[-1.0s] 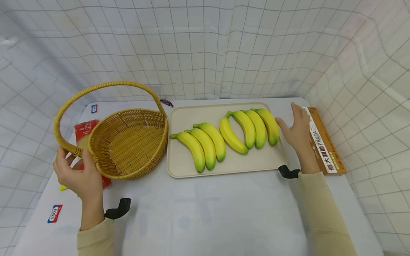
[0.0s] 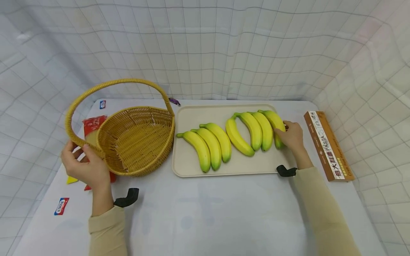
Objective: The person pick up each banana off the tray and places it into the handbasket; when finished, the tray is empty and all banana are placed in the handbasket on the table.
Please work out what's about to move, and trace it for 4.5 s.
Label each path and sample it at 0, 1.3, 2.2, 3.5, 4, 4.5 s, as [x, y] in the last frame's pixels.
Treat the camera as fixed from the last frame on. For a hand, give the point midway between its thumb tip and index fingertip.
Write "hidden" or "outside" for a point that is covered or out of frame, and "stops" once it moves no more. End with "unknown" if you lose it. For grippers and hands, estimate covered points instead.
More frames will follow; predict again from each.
yellow banana with green tips: [276, 124] [157, 120] [140, 121] [143, 122] stops
right hand: [273, 125] [162, 123] [147, 124] [152, 122] [241, 111] [266, 117]

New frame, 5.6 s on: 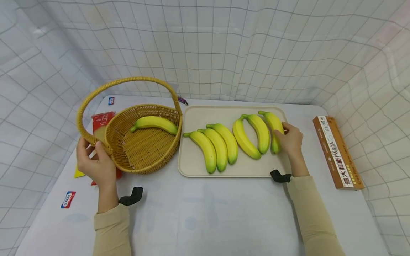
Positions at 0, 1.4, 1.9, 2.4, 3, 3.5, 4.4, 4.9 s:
yellow banana with green tips: [275, 127] [148, 114] [147, 123] [147, 128] [148, 131] [151, 133] stops
right hand: [272, 126] [149, 116] [146, 123] [146, 128] [145, 125] [172, 122] [264, 119] [258, 126]

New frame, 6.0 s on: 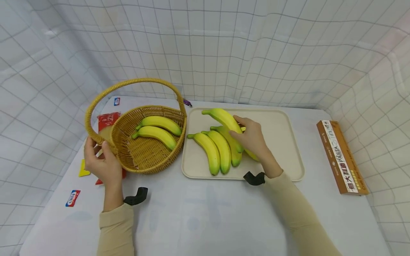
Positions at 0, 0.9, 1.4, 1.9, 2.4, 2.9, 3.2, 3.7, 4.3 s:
yellow banana with green tips: [228, 121] [142, 132] [145, 139] [145, 140] [152, 142] stops
yellow banana with green tips: [252, 154] [252, 154] [252, 154] [252, 154] [252, 154] [252, 154] [252, 154] [246, 142] [244, 135]
right hand: [225, 124] [141, 133] [147, 141] [144, 134] [204, 120] [249, 127] [247, 130] [240, 139] [238, 134]

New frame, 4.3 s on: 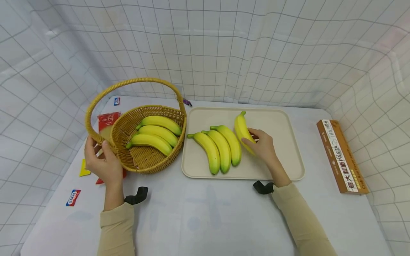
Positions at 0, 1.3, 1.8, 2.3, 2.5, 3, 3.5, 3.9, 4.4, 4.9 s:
yellow banana with green tips: [244, 134] [135, 150] [135, 152] [139, 154] stops
yellow banana with green tips: [233, 142] [233, 142] [233, 142] [233, 142] [233, 142] [233, 142] [233, 142] [233, 142] [232, 141] [233, 133]
right hand: [238, 134] [132, 154] [132, 151] [151, 138] [180, 128] [232, 123] [233, 127] [226, 134] [225, 136] [228, 130]

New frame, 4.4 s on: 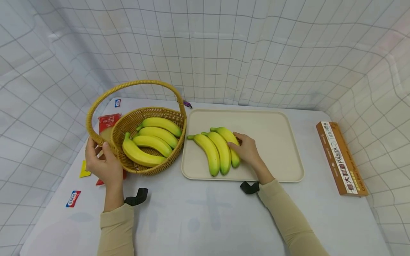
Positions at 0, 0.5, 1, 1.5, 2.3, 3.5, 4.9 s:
yellow banana with green tips: [232, 142] [234, 134] [186, 120] [158, 114] [157, 115] [161, 118] [161, 118]
right hand: [225, 138] [228, 131] [184, 122] [156, 114] [157, 116] [220, 124] [215, 141]

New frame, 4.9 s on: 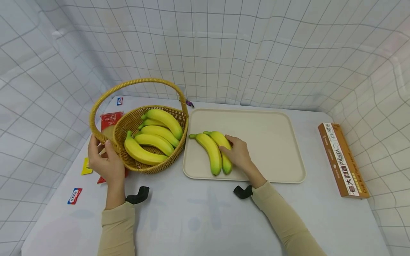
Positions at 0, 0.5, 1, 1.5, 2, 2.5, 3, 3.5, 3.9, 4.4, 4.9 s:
yellow banana with green tips: [224, 146] [221, 138] [167, 122] [153, 117] [155, 123] [162, 127] stops
right hand: [217, 141] [214, 133] [161, 118] [147, 117] [150, 122] [152, 127] [199, 128] [216, 130] [210, 137] [205, 145] [209, 144]

